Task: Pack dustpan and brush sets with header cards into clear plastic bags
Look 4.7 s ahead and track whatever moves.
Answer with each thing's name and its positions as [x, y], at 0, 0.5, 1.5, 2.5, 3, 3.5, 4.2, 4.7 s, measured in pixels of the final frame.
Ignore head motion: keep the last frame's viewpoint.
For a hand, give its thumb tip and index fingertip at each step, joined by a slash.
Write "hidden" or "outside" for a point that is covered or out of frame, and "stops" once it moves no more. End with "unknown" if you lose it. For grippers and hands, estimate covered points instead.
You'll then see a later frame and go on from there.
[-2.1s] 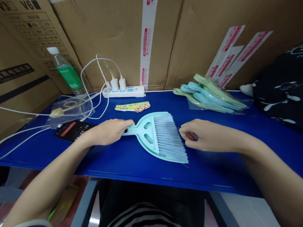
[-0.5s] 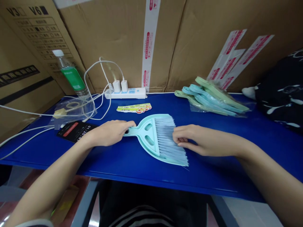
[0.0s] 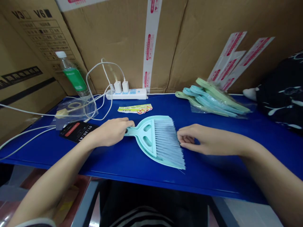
light blue dustpan and brush set: [155, 139] [155, 139] [154, 141] [155, 140] [155, 140] [155, 140] [158, 141] [162, 145]
yellow-green printed header card: [134, 110] [134, 110] [137, 110] [167, 136] [167, 140] [167, 140] [171, 142] [177, 146]
left hand: [122, 129]/[132, 131] [143, 135]/[147, 125] [141, 136]/[145, 125] [142, 135]/[146, 122] [142, 135]/[146, 123] [142, 135]/[146, 122] [145, 136]/[148, 123] [146, 134]/[152, 124]
right hand: [182, 145]/[192, 147] [175, 126]/[180, 132] [151, 108]/[153, 113] [165, 146]/[155, 124] [163, 151]/[156, 126] [165, 148]/[161, 122] [168, 130]/[164, 115] [173, 119]/[164, 118]

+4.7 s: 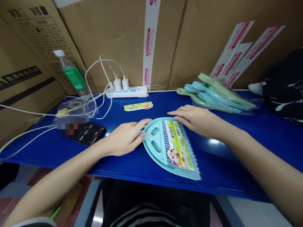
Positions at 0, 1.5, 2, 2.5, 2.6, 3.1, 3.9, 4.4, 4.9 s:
light blue dustpan and brush set: [163, 143] [174, 142] [175, 141] [180, 136] [181, 136] [181, 136] [181, 136] [184, 131] [187, 134]
yellow-green printed header card: [178, 144] [187, 145] [189, 146] [196, 140] [197, 140] [197, 141] [197, 141] [200, 135] [204, 140]
clear plastic bag: [77, 111] [75, 112] [80, 112] [86, 112] [92, 115] [128, 128] [125, 136] [128, 133] [130, 135]
left hand: [146, 133]/[153, 122] [89, 111]/[91, 111] unknown
right hand: [175, 116]/[165, 116] [180, 117]/[178, 124] [183, 120]/[176, 125] [191, 118]/[187, 122] [192, 118]/[187, 121] [184, 115]/[186, 121] [180, 112]/[182, 120] [185, 106]/[191, 114] [187, 106]/[192, 115]

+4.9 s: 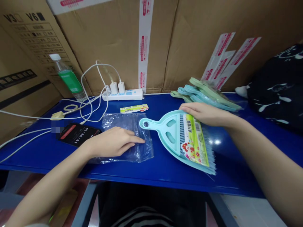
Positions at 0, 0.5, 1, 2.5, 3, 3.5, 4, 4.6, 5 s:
light blue dustpan and brush set: [180, 135] [179, 138] [181, 138] [160, 139] [170, 137] [170, 137] [160, 137] [154, 127] [151, 128]
yellow-green printed header card: [194, 139] [195, 143] [198, 143] [172, 145] [183, 142] [183, 142] [171, 142] [166, 127] [162, 129]
clear plastic bag: [125, 137] [129, 138] [134, 139] [144, 141] [147, 136] [150, 135] [143, 134] [142, 131] [147, 131]
left hand: [134, 143]/[145, 143] [136, 140]/[136, 145] [136, 140]/[139, 145] [134, 125]/[135, 125] [125, 126]/[128, 127] [134, 125]/[133, 131] [126, 122]/[125, 128] [120, 121]/[117, 128] [117, 121]/[115, 128]
right hand: [179, 108]/[184, 117] [176, 114]/[184, 121] [178, 111]/[186, 120] [167, 114]/[171, 122] [169, 112]/[180, 118] [167, 115]/[176, 121] [165, 116]/[172, 122] [170, 116]/[162, 111] [171, 122]/[163, 112]

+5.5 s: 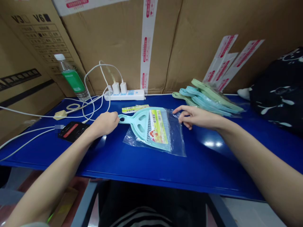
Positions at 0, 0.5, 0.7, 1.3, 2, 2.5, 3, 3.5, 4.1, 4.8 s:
light blue dustpan and brush set: [148, 126] [148, 127] [148, 127] [148, 126] [148, 127] [147, 127] [146, 127] [147, 128] [152, 128] [153, 129]
yellow-green printed header card: [158, 127] [159, 127] [158, 127] [158, 127] [156, 127] [155, 128] [155, 128] [155, 130] [158, 131] [155, 133]
clear plastic bag: [155, 131] [156, 132] [156, 131] [156, 131] [156, 131] [154, 132] [154, 132] [154, 135] [160, 138] [159, 141]
left hand: [115, 118]/[115, 124] [116, 118]/[115, 123] [116, 117]/[115, 122] [116, 118]/[114, 122] [116, 118]/[115, 122] [115, 117]/[114, 121] [115, 117]/[114, 120] [117, 116]/[117, 116] [144, 147]/[148, 151] [137, 134]/[132, 138]
right hand: [178, 122]/[171, 116] [168, 128]/[172, 128] [163, 127]/[174, 128] [159, 131]/[154, 122] [167, 126]/[166, 118] [168, 119]/[167, 117] [169, 113]/[168, 117] [170, 118]/[166, 120] [172, 126]/[172, 131] [168, 136]/[178, 127]

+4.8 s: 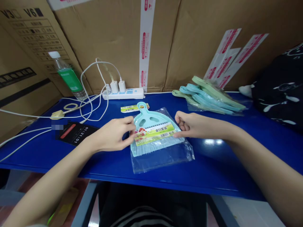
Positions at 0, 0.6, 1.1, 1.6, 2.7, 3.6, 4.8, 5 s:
clear plastic bag: [159, 141] [157, 140] [156, 140] [155, 140] [156, 140] [155, 138] [155, 135] [154, 135]
left hand: [136, 134]/[132, 138] [143, 152]/[143, 151] [135, 147]/[142, 150] [143, 144]/[140, 146] [138, 151]/[138, 151] [134, 146]/[135, 148] [136, 141]/[134, 144] [136, 141]/[135, 143]
right hand: [168, 136]/[179, 126] [171, 147]/[175, 130] [171, 150]/[175, 132] [166, 146]/[174, 132] [170, 150]/[175, 133] [178, 149]/[174, 138] [166, 137]/[179, 137] [167, 138]/[177, 133]

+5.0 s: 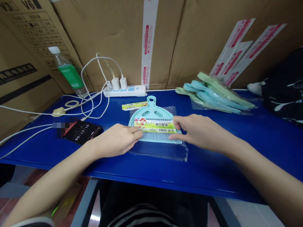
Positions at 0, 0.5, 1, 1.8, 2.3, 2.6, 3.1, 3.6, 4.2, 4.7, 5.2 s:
yellow-green printed header card: [155, 126] [155, 127] [155, 126] [156, 127] [156, 127] [156, 127] [156, 127] [156, 128] [156, 131] stops
left hand: [137, 139]/[136, 142] [138, 140]/[139, 142] [139, 156]/[136, 147] [138, 138]/[136, 143] [137, 139]/[134, 144] [138, 142]/[139, 143] [139, 136]/[137, 141] [140, 136]/[135, 143] [140, 141]/[139, 145] [141, 139]/[140, 143] [140, 138]/[138, 141]
right hand: [169, 136]/[180, 132] [170, 139]/[181, 133] [169, 139]/[180, 132] [171, 142]/[181, 134] [172, 143]/[181, 135] [171, 145]/[183, 136] [172, 144]/[181, 136] [172, 145]/[182, 137] [176, 150]/[178, 148] [173, 154]/[177, 153] [175, 142]/[175, 145]

